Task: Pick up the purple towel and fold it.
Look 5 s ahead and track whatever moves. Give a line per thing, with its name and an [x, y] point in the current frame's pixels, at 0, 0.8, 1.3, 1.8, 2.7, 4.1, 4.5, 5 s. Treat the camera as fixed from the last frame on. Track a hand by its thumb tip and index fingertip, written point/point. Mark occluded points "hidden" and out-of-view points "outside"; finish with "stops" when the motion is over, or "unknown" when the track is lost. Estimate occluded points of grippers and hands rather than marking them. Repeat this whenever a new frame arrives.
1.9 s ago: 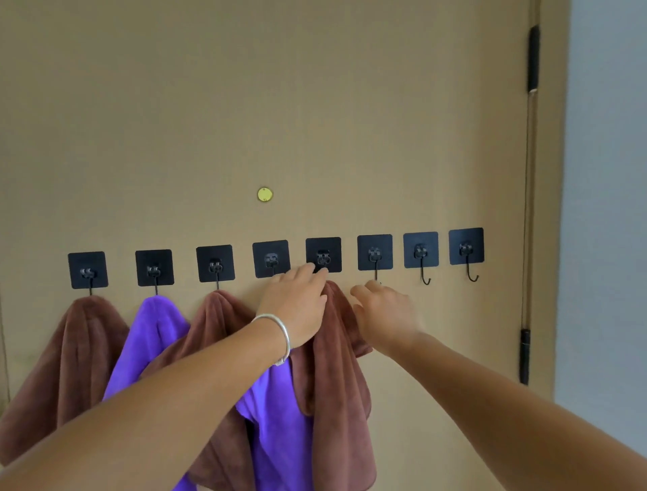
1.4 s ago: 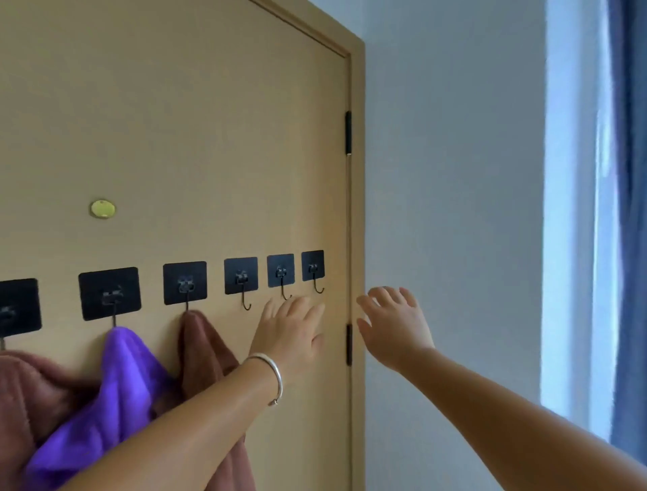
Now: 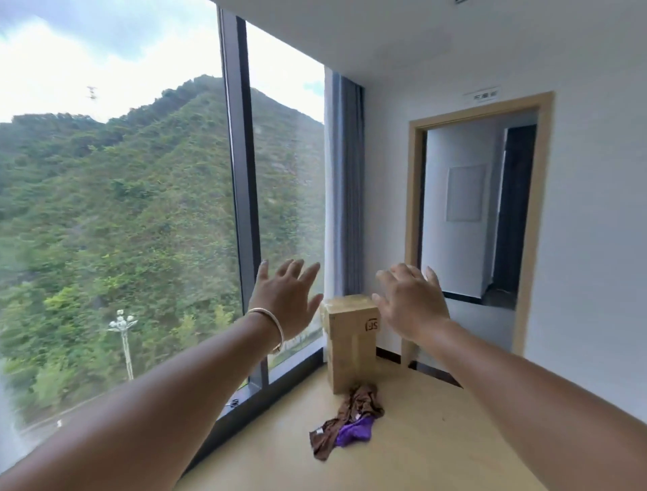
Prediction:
left hand: [322, 291]/[317, 258] [514, 295]/[511, 270] [527, 262]/[524, 245] [552, 251]/[549, 238] [576, 239]/[574, 224] [434, 241]/[427, 232] [407, 249]/[402, 240] [372, 269]/[364, 261]
right hand: [374, 292]/[378, 275] [577, 305]/[585, 293] [575, 270]/[582, 260] [599, 256]/[605, 245] [610, 241]/[616, 230] [449, 238]/[445, 231] [424, 246]/[416, 238] [388, 263]/[379, 257]

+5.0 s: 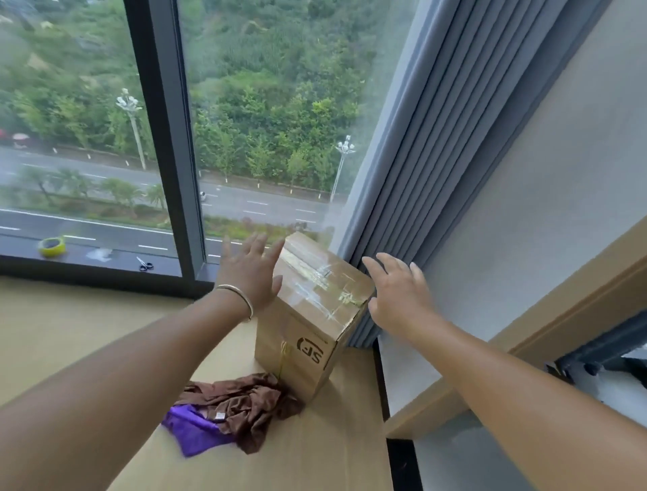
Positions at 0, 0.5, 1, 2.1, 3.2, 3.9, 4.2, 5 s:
brown towel: [255, 410] [255, 410] [255, 410] [259, 403] [247, 401] [138, 419] [31, 484] outside
left hand: [282, 269]/[281, 230] [208, 373]/[200, 345] [224, 472]/[217, 448] [236, 432]/[241, 411] [227, 402]/[225, 401] [59, 438]/[58, 437] outside outside
right hand: [373, 295]/[364, 254] [288, 368]/[276, 341] [278, 423]/[264, 408] [257, 428]/[250, 424] [255, 401]/[255, 397] [153, 414]/[151, 395] [54, 468]/[57, 450] outside

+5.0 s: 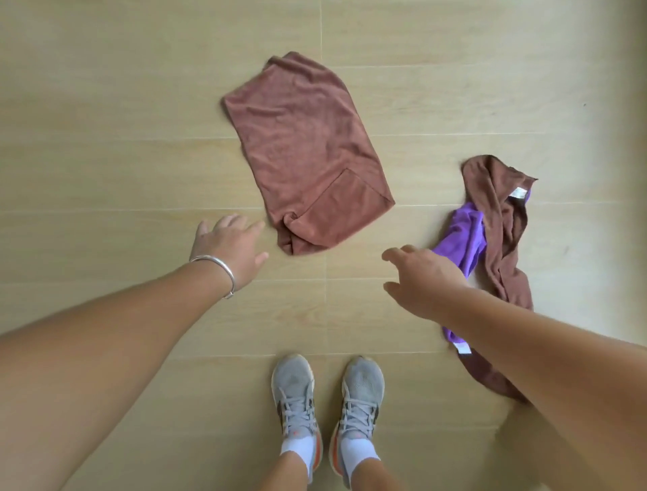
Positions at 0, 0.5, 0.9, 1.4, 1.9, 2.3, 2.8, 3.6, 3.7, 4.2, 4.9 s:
brown towel: [308, 152] [308, 152] [308, 152] [314, 168] [287, 144] [222, 71] [258, 225] [263, 66] [256, 7] outside [314, 243]
left hand: [266, 249]/[260, 218] [276, 225]/[289, 196] [283, 220]/[304, 214] [289, 224]/[289, 220] [206, 169]/[204, 169] outside [84, 364]/[73, 348] outside outside outside [232, 339]/[228, 346]
right hand: [385, 278]/[383, 252] [356, 209]/[352, 178] [342, 188]/[326, 164] [343, 184]/[343, 176] [374, 129]/[375, 130] outside/[392, 17] [389, 289]/[395, 275] outside outside outside [399, 323]/[403, 332]

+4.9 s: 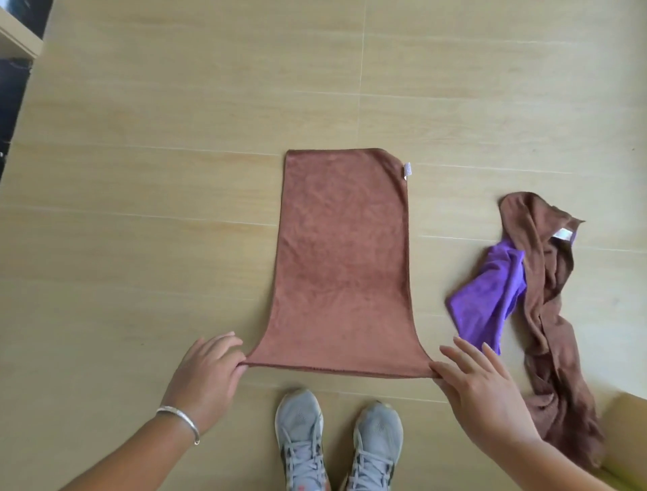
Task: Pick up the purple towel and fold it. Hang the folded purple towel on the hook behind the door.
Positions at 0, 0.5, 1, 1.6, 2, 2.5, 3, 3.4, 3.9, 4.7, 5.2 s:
brown towel: [344, 265] [345, 237] [347, 221] [346, 220] [346, 217] [340, 233] hidden hidden hidden hidden hidden
left hand: [245, 364]/[240, 371] [267, 188]/[266, 192] [329, 238]/[326, 210] [308, 276]/[309, 245] [295, 267]/[301, 249] [274, 249]/[264, 228] unknown
right hand: [438, 367]/[437, 376] [414, 192]/[419, 195] [365, 230]/[368, 207] [371, 267]/[365, 244] [381, 273]/[374, 255] [404, 257]/[402, 233] unknown

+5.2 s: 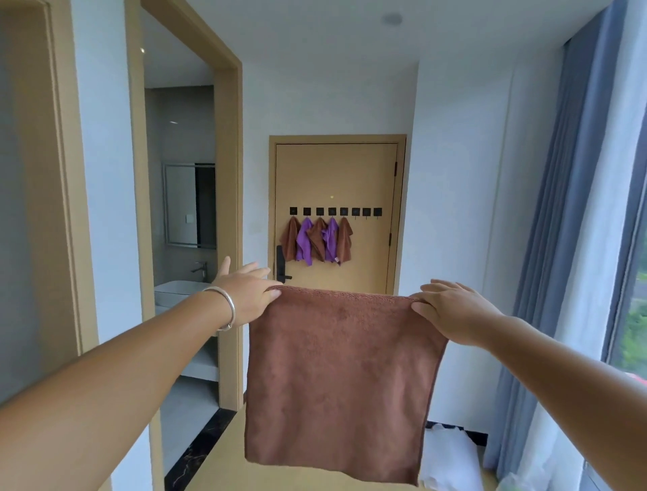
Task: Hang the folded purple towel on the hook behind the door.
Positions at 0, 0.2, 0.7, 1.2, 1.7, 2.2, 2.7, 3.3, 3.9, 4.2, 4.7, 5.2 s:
brown towel: [341, 380] [336, 347] [348, 321] [354, 291] [340, 276] [343, 268] [351, 261] [352, 249] [352, 238] [354, 234] [353, 241] [353, 242]
left hand: [277, 285]/[281, 281] [282, 271]/[286, 269] [309, 260]/[309, 261] [321, 253]/[321, 255] [316, 237]/[317, 238] [321, 240]/[321, 241] [333, 233]/[332, 234] [337, 227]/[339, 226] [337, 221]/[342, 222] [339, 216]/[347, 213] [348, 227]/[349, 227] [345, 232]/[346, 235]
right hand: [413, 299]/[407, 300] [399, 286]/[396, 291] [390, 265]/[388, 269] [387, 255]/[384, 258] [368, 241]/[370, 246] [364, 241]/[364, 244] [371, 236]/[371, 241] [369, 229]/[371, 233] [368, 218]/[365, 218] [365, 215]/[363, 214] [358, 227]/[357, 226] [360, 230]/[359, 228]

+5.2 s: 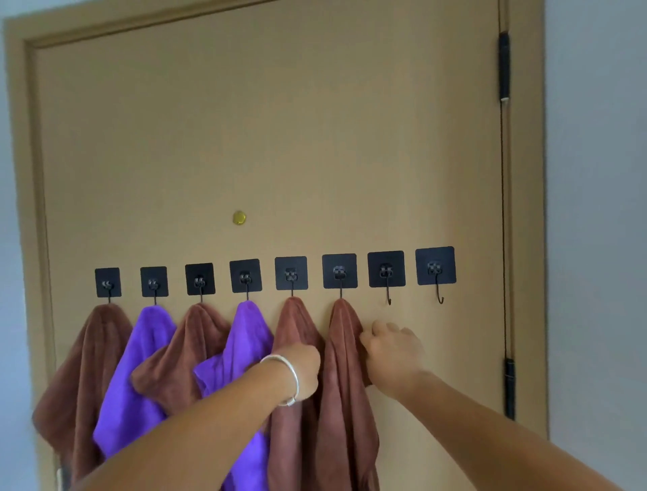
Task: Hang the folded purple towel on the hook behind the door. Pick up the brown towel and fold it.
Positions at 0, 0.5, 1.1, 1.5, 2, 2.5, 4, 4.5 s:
left hand: [301, 376]/[306, 383] [388, 318]/[401, 292] [526, 397]/[559, 344] unknown
right hand: [370, 353]/[364, 341] [446, 342]/[455, 319] outside unknown

